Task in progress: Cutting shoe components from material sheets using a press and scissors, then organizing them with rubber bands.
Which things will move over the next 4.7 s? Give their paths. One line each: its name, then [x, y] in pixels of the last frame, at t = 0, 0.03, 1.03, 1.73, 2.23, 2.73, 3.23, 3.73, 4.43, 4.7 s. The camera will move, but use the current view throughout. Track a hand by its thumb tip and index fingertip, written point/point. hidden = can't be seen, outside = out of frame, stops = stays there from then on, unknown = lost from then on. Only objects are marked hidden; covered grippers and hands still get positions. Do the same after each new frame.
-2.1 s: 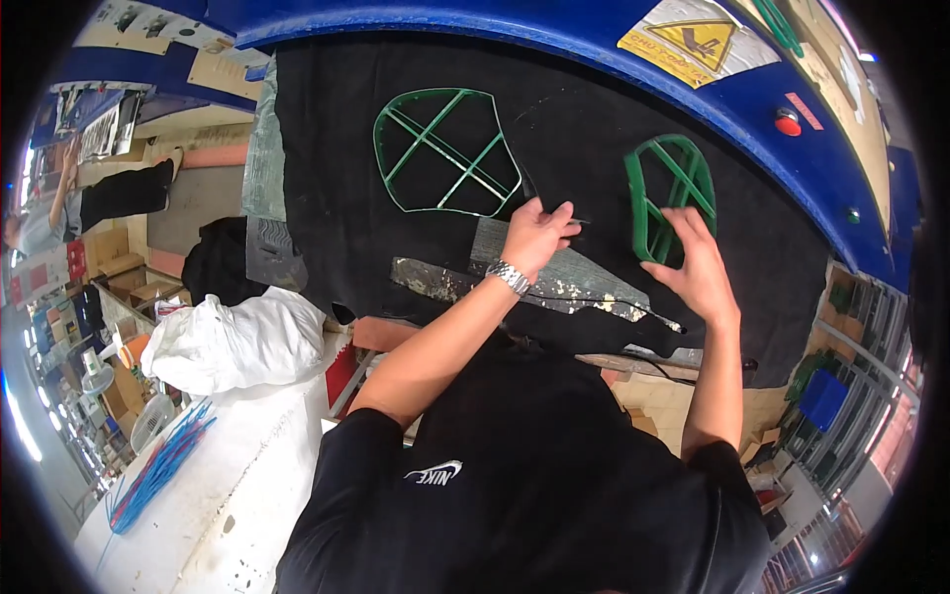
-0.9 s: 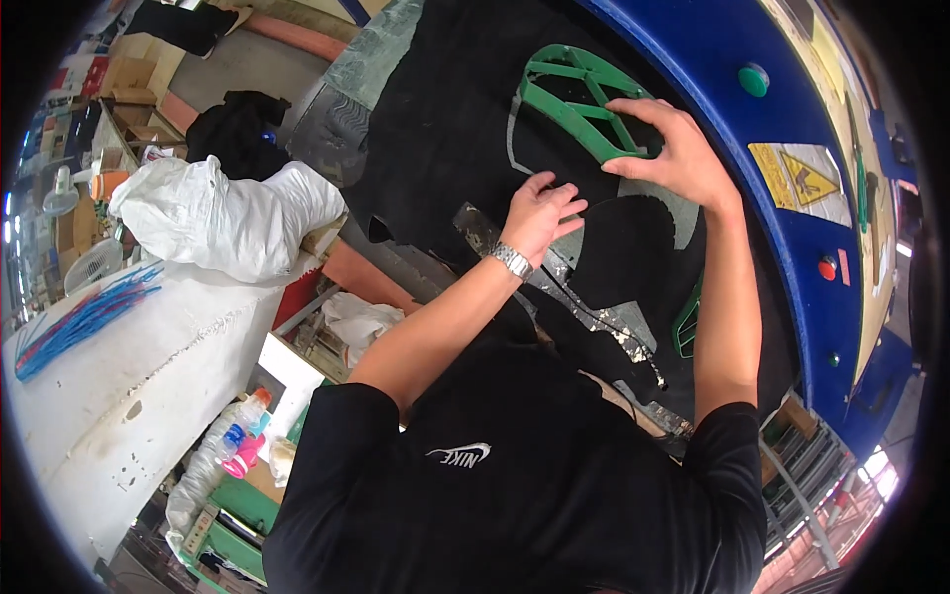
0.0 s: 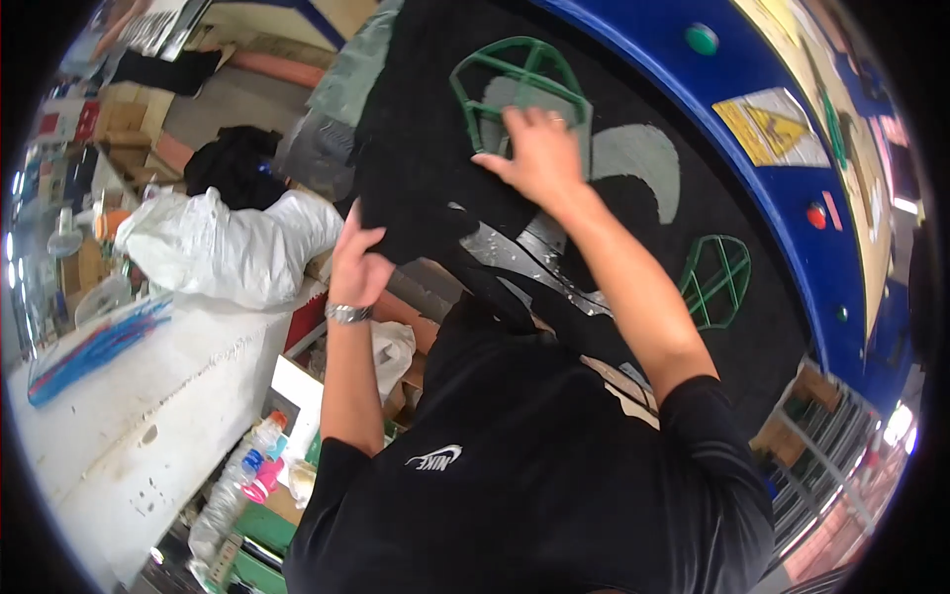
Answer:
rounded black fabric cutouts: [408, 208] [412, 210] [605, 229] [603, 227] [596, 230] [459, 369] [429, 489] [457, 494] hidden hidden
left hand: [378, 230]/[382, 183] [381, 238]/[387, 189] [577, 262]/[570, 240] [565, 262]/[549, 259] [554, 258]/[541, 268] [453, 393]/[447, 378] [462, 469]/[462, 466] [481, 456]/[483, 446] [437, 440]/[442, 434] [458, 398]/[456, 386]
right hand: [490, 157]/[511, 114] [489, 157]/[509, 117] [640, 202]/[643, 198] [640, 192]/[651, 187] [628, 184]/[640, 179] [461, 303]/[456, 286] [396, 488]/[390, 486] [436, 489]/[429, 488] [646, 365]/[660, 354] [645, 381]/[664, 376]

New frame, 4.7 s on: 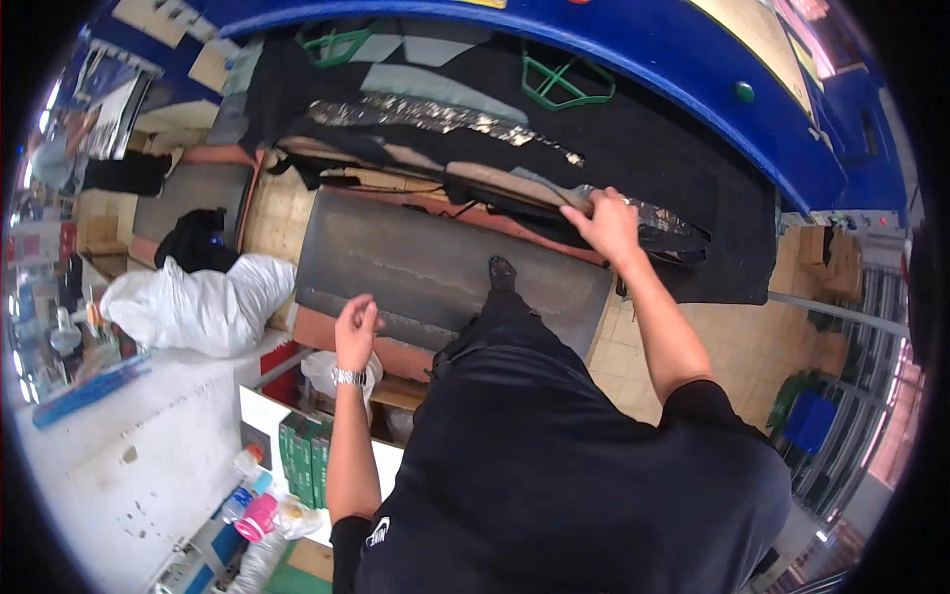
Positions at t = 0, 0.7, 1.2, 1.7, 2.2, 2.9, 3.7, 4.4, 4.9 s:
green metal cutting die: [567, 79] [569, 50] [675, 133] [688, 157] [706, 174] [749, 224] [691, 146] [704, 158] [618, 86]
left hand: [373, 303]/[372, 297] [484, 133]/[482, 127] [513, 39]/[511, 23] [576, 119]/[581, 106] [582, 167]/[593, 161] [643, 127]/[642, 111] [534, 121]/[541, 121] [466, 171]/[469, 170] [483, 150]/[487, 148]
right hand: [569, 211]/[593, 204] [543, 120]/[563, 83] [648, 173]/[670, 153] [659, 197]/[682, 173] [678, 217]/[697, 189] [716, 259]/[743, 242] [664, 197]/[680, 158] [682, 194]/[696, 165] [595, 140]/[605, 103]

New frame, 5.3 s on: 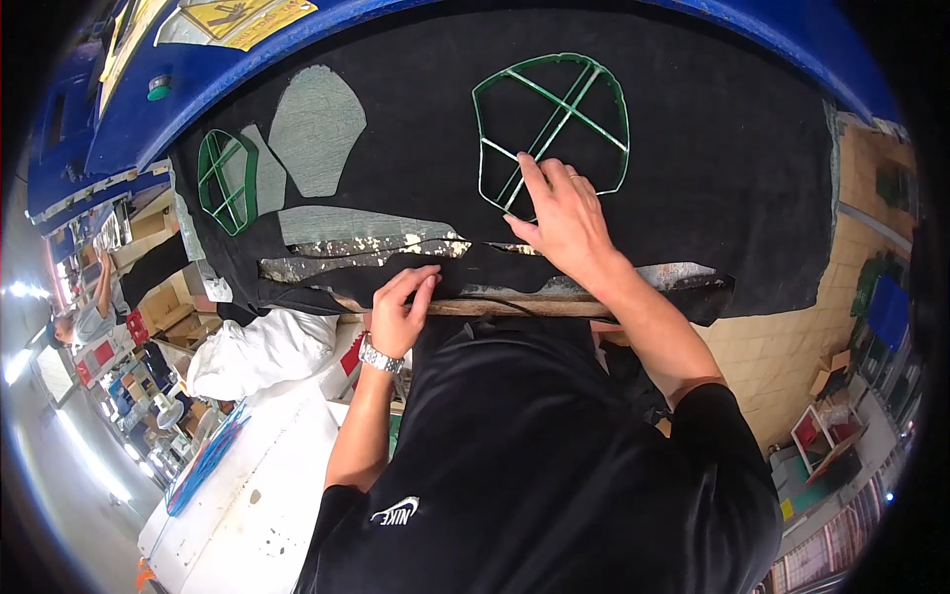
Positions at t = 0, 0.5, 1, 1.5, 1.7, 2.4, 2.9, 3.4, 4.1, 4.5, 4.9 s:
green metal cutting die: [227, 181] [227, 181] [227, 181] [227, 181] [226, 176] [402, 202] [571, 188] [713, 193] [732, 163] [722, 159] [722, 151]
left hand: [431, 278]/[437, 267] [492, 217]/[476, 185] [481, 203]/[472, 178] [267, 206]/[234, 191] [260, 194]/[237, 182] [396, 292]/[370, 251] [501, 301]/[492, 248] [600, 274]/[621, 229] [666, 226]/[673, 188] [633, 237]/[611, 212] [635, 236]/[616, 203]
right hand: [516, 219]/[523, 157] [600, 201]/[623, 131] [601, 181]/[615, 125] [618, 206]/[636, 184] [595, 249]/[610, 228] [718, 82]/[732, 59] [791, 172]/[808, 153] [804, 186]/[822, 177] [796, 188]/[817, 174] [698, 199]/[718, 146] [697, 197]/[716, 148]

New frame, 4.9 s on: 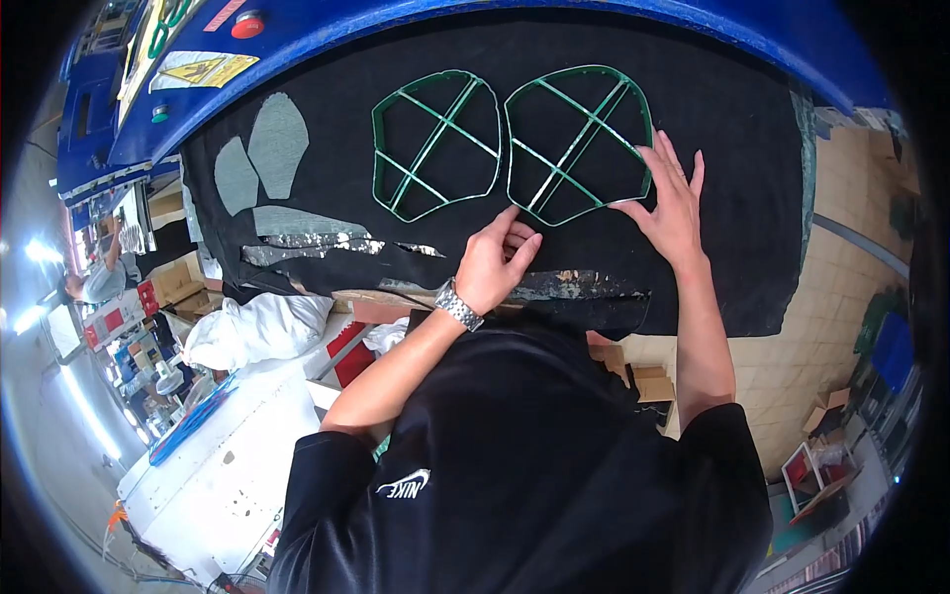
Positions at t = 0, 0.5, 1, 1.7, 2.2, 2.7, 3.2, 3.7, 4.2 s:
green metal cutting die: [579, 144] [545, 70] [545, 70] [545, 70] [545, 70] [571, 166] [719, 168] [712, 162] [712, 162]
rounded black fabric cutouts: hidden hidden hidden hidden hidden hidden [585, 174] [324, 199] [332, 191]
left hand: [535, 241]/[522, 208] [480, 236]/[477, 204] [466, 176]/[453, 142] [474, 138]/[461, 105] [468, 191]/[458, 167] [504, 209]/[511, 192] [560, 221]/[550, 224] [271, 237]/[269, 217] [370, 211]/[383, 192]
right hand: [620, 202]/[639, 148] [638, 146]/[663, 90] outside/[604, 7] [576, 133]/[597, 108] [564, 195]/[589, 167] [552, 211]/[571, 150] [694, 222]/[714, 170] [462, 214]/[466, 167] [419, 201]/[447, 107]

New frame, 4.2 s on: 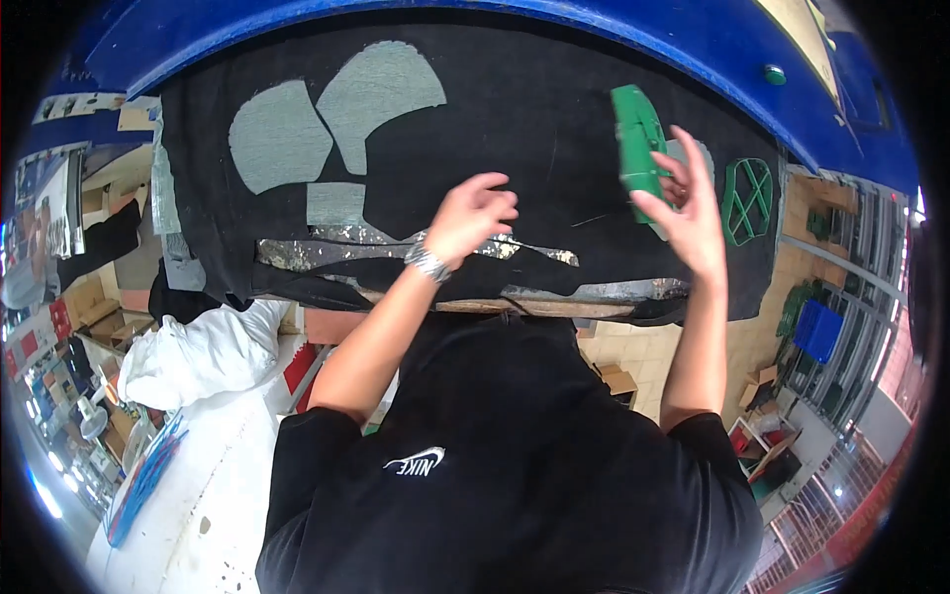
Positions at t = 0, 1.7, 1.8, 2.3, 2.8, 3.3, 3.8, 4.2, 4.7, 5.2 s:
green metal cutting die: [641, 156] [686, 175] [686, 175] [686, 175] hidden hidden hidden hidden hidden hidden
rounded black fabric cutouts: [438, 166] [436, 170] [435, 172] [425, 170] [366, 329] [440, 472] [443, 440] [391, 380] [394, 331] [399, 368]
left hand: [506, 197]/[502, 181] [395, 213]/[391, 231] [395, 215]/[394, 230] [394, 214]/[394, 226] [381, 358]/[387, 367] [467, 443]/[463, 441] [473, 420]/[471, 416] [413, 400]/[406, 395] [419, 352]/[409, 344] [425, 373]/[418, 370]
right hand: [632, 198]/[669, 134] [475, 112]/[483, 109] [468, 107]/[479, 107] [455, 115]/[474, 101] [341, 259]/[338, 245] [407, 473]/[397, 473] [409, 426]/[395, 424] [392, 324]/[390, 313] [423, 270]/[419, 273] [388, 312]/[384, 304]

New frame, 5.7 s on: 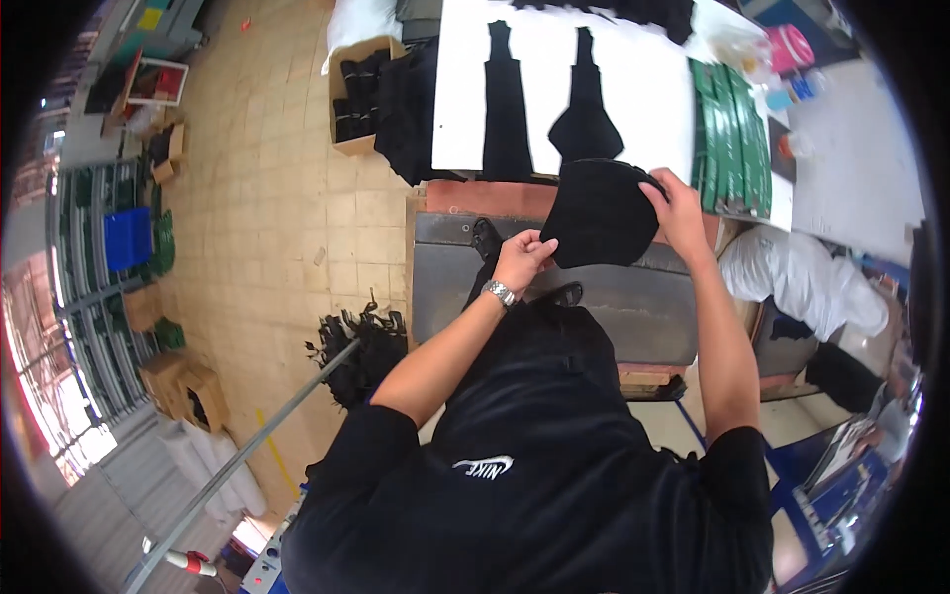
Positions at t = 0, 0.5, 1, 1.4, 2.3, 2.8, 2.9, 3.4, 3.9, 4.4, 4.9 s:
rounded black fabric cutouts: [585, 134] [585, 134] [585, 134] [585, 134] [584, 150] [586, 151] [585, 151] [591, 164] [570, 133] [505, 151] [506, 133]
rounded black fabric cutouts: [601, 214] [505, 137] [599, 146] [652, 146] stops
long black fabric strips: [585, 89] [585, 89] [585, 89] [585, 89] [585, 89] [585, 89] [585, 89] [585, 89] [585, 89] [585, 89] [590, 126]
left hand: [556, 243]/[552, 243] [520, 183]/[516, 189] [593, 204]/[588, 208] [652, 195]/[647, 201] [575, 209]/[571, 216] [566, 205]/[562, 208] [565, 205]/[561, 208] [581, 200]/[558, 172] [565, 183]/[559, 179] [501, 189]/[496, 194] [572, 139]/[549, 117]
right hand: [645, 188]/[650, 181] [522, 100]/[521, 96] [622, 125]/[622, 121] [670, 127]/[671, 125] [591, 118]/[589, 106] [595, 123]/[596, 116] [595, 122]/[596, 116] [631, 163]/[622, 156] [593, 109]/[583, 106] [587, 78]/[610, 79] [588, 81]/[592, 74]

